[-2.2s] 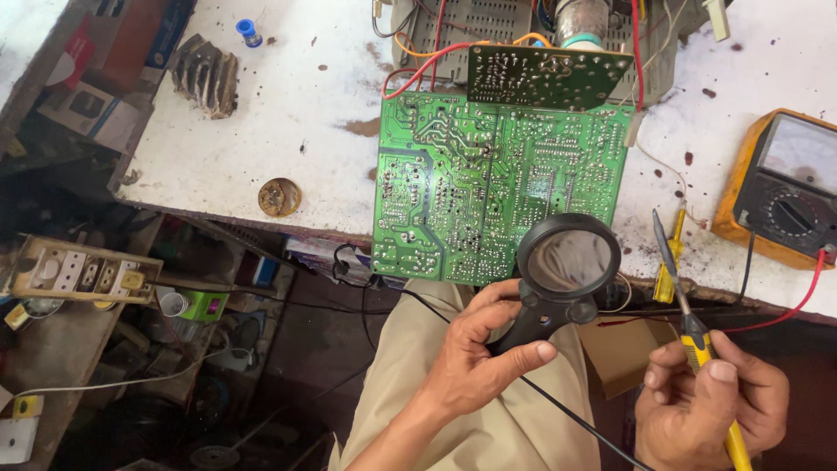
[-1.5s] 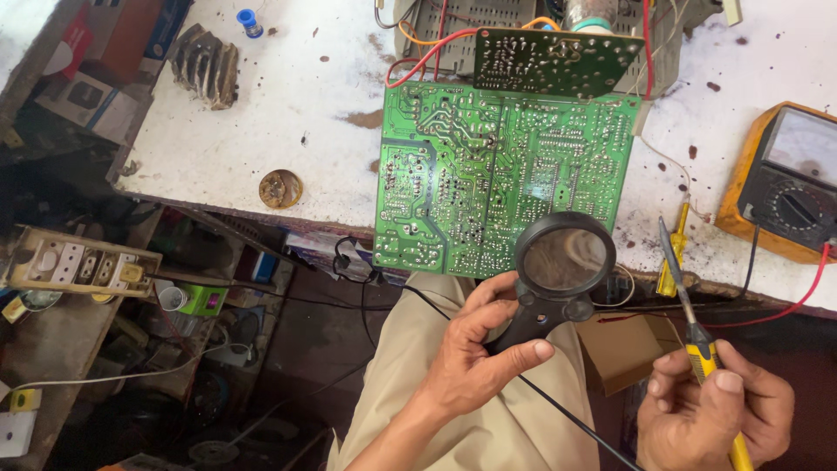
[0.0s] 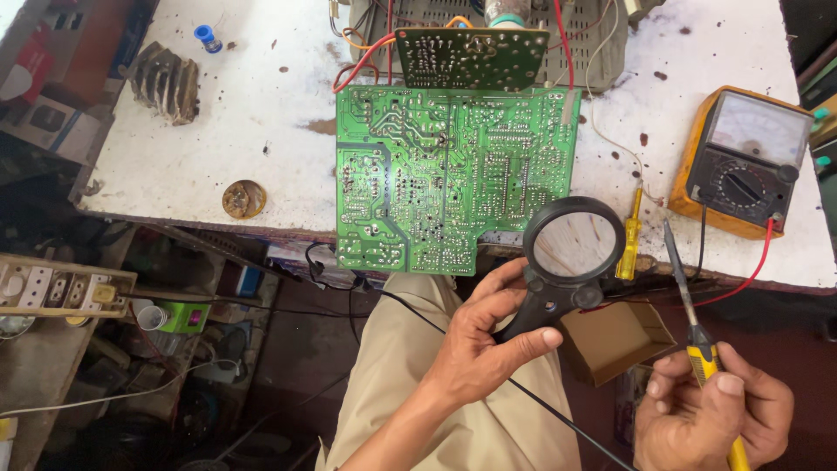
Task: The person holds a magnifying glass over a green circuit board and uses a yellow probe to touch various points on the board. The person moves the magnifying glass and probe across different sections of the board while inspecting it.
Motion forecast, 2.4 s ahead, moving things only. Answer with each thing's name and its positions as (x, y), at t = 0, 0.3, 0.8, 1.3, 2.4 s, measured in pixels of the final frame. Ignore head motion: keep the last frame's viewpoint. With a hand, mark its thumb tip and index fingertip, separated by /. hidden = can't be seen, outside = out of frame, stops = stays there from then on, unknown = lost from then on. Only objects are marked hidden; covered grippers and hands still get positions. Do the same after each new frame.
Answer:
black magnifying glass: (562, 275) (563, 272) (559, 269) (558, 270) (453, 311)
yellow-handled soldering iron probe: (701, 353) (698, 351) (694, 350) (694, 351) (657, 331)
left hand: (555, 344)/(551, 310) (555, 340)/(549, 309) (551, 337)/(546, 306) (551, 339)/(545, 307) (457, 367)/(459, 347)
right hand: (731, 376)/(728, 362) (728, 373)/(721, 363) (719, 375)/(716, 367) (721, 373)/(715, 365) (685, 389)/(664, 346)

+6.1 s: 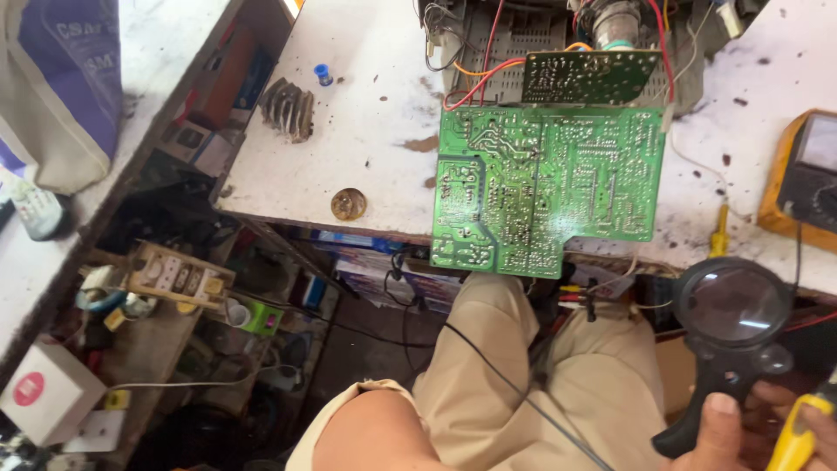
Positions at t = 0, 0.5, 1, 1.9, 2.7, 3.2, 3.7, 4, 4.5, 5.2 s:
black magnifying glass: hidden hidden hidden (553, 354) (582, 300) (579, 302) (586, 303) stops
yellow-handled soldering iron probe: (808, 421) (782, 437) (813, 415) (623, 403) (771, 271) (738, 323) (673, 296) (659, 291) (697, 310) (804, 305)
small yellow tester screwdriver: (718, 238) (718, 238) (718, 238) (718, 238) (727, 248) (667, 291) (602, 272) (608, 279) (650, 262) (715, 235)
right hand: (721, 400)/(764, 397) (709, 392)/(740, 391) (724, 411)/(791, 422) (584, 420)/(613, 408) (730, 277)/(744, 269) (688, 319)/(725, 325) (630, 309)/(664, 310) (618, 305)/(654, 301) (659, 301)/(694, 305) (806, 319)/(760, 315)

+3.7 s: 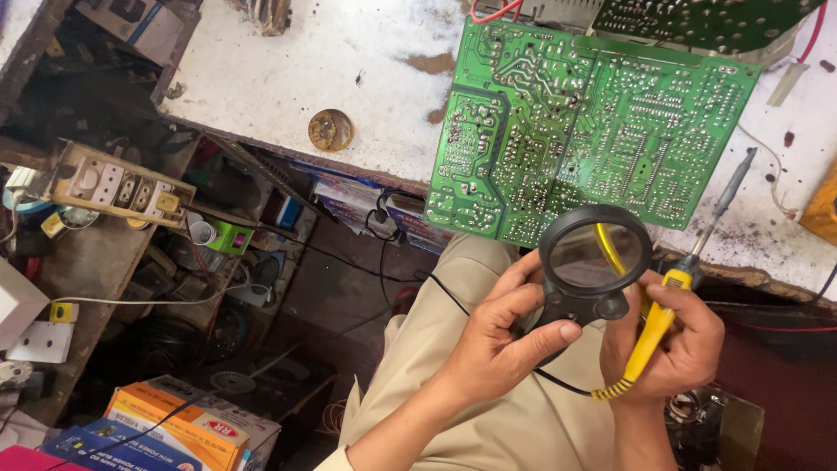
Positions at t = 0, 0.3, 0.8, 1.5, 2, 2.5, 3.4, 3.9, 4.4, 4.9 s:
yellow-handled soldering iron probe: (675, 284) (661, 276) (697, 303) (806, 313) (672, 331) (658, 326) (669, 326) (655, 324) (660, 326) (662, 327)
small yellow tester screwdriver: (612, 254) (615, 262) (667, 251) (754, 234) stops
right hand: (625, 289)/(660, 296) (613, 283)/(653, 285) (659, 287)/(695, 297) (805, 329)/(754, 312) (680, 343)/(687, 316) (664, 337)/(669, 311) (670, 331)/(676, 308) (662, 333)/(668, 307) (666, 333)/(672, 308) (669, 332)/(675, 309)

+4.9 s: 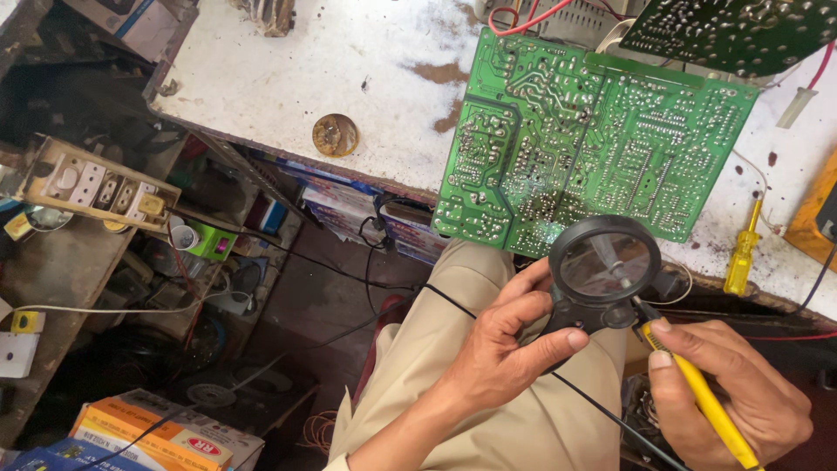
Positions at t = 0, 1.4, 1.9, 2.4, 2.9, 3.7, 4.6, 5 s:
black magnifying glass: (592, 294) (593, 296) (577, 300) (566, 295) (565, 303) (574, 313) (585, 291) (584, 281)
yellow-handled soldering iron probe: (659, 338) (666, 339) (654, 357) (650, 349) (661, 356) (658, 364) (669, 366) (669, 361)
left hand: (580, 341)/(558, 335) (579, 343)/(561, 336) (568, 346)/(564, 326) (556, 343)/(558, 319) (559, 348)/(563, 322) (564, 359)/(555, 345) (578, 339)/(570, 322) (575, 331)/(558, 324)
right hand: (665, 342)/(672, 320) (677, 348)/(682, 327) (671, 371)/(676, 349) (675, 363)/(665, 353) (686, 373)/(674, 364) (682, 381)/(674, 373) (692, 382)/(685, 378) (689, 388)/(688, 357)

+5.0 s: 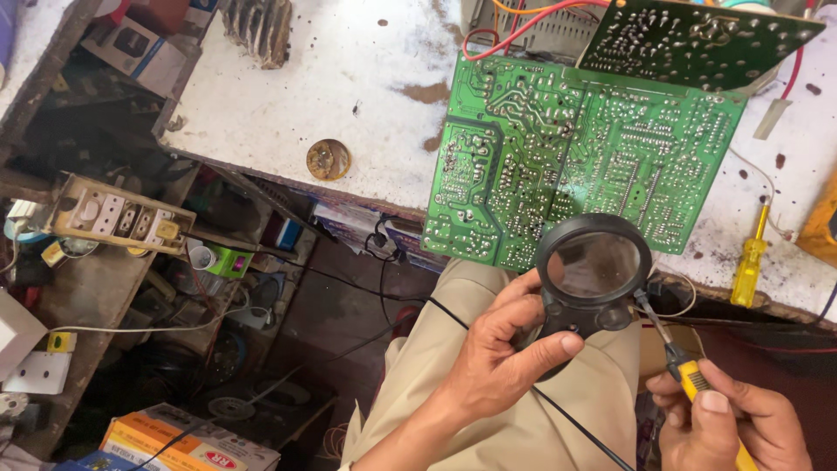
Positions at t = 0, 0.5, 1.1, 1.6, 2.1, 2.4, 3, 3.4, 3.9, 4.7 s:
black magnifying glass: (583, 294) (576, 286) (569, 277) (573, 281) (573, 278) (576, 278) (576, 278) (578, 270) (567, 268) (576, 261)
yellow-handled soldering iron probe: (688, 374) (683, 365) (671, 332) (650, 319) (651, 311) (648, 306) (661, 307) (673, 310) (660, 305) (673, 313)
left hand: (575, 346)/(558, 338) (567, 336)/(562, 320) (563, 329)/(565, 305) (565, 331)/(570, 305) (566, 330)/(571, 305) (566, 330)/(571, 304) (568, 331)/(570, 307) (569, 323)/(564, 312) (559, 320)/(563, 299) (566, 313)/(574, 295)
right hand: (711, 402)/(708, 370) (707, 385)/(706, 373) (698, 350)/(685, 340) (675, 328)/(665, 319) (678, 319)/(667, 310) (675, 313)/(664, 305) (688, 317)/(677, 309) (692, 322)/(682, 318) (681, 318)/(667, 310) (686, 324)/(684, 329)

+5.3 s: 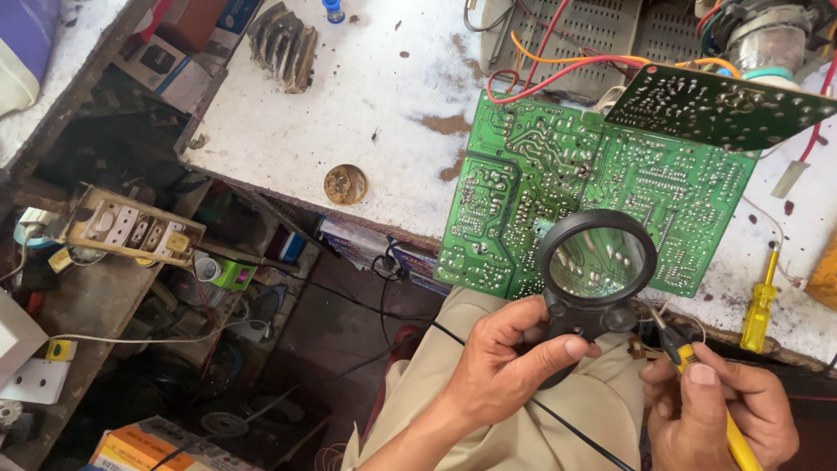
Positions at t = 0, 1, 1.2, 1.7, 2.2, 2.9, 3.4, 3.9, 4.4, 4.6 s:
black magnifying glass: (588, 294) (591, 295) (592, 295) (594, 295) (597, 296) (598, 296) (599, 297) (537, 300) (521, 305) (525, 305)
yellow-handled soldering iron probe: (685, 355) (660, 325) (659, 322) (675, 314) (683, 303) (694, 305) (687, 303) outside (797, 377) (795, 371)
left hand: (578, 344)/(584, 332) (577, 346)/(583, 335) (581, 347)/(584, 339) (581, 351)/(585, 338) (580, 350)/(575, 349) (582, 351)/(575, 350) (582, 350)/(577, 347) (532, 346)/(549, 327) (519, 348)/(535, 327) (523, 348)/(539, 330)
right hand: (701, 367)/(696, 372) (674, 326)/(667, 331) (673, 323)/(665, 332) (695, 303)/(691, 321) (696, 293)/(698, 305) (723, 287)/(718, 314) (716, 293)/(719, 319) outside (803, 369)/(797, 365) (799, 365)/(797, 363)

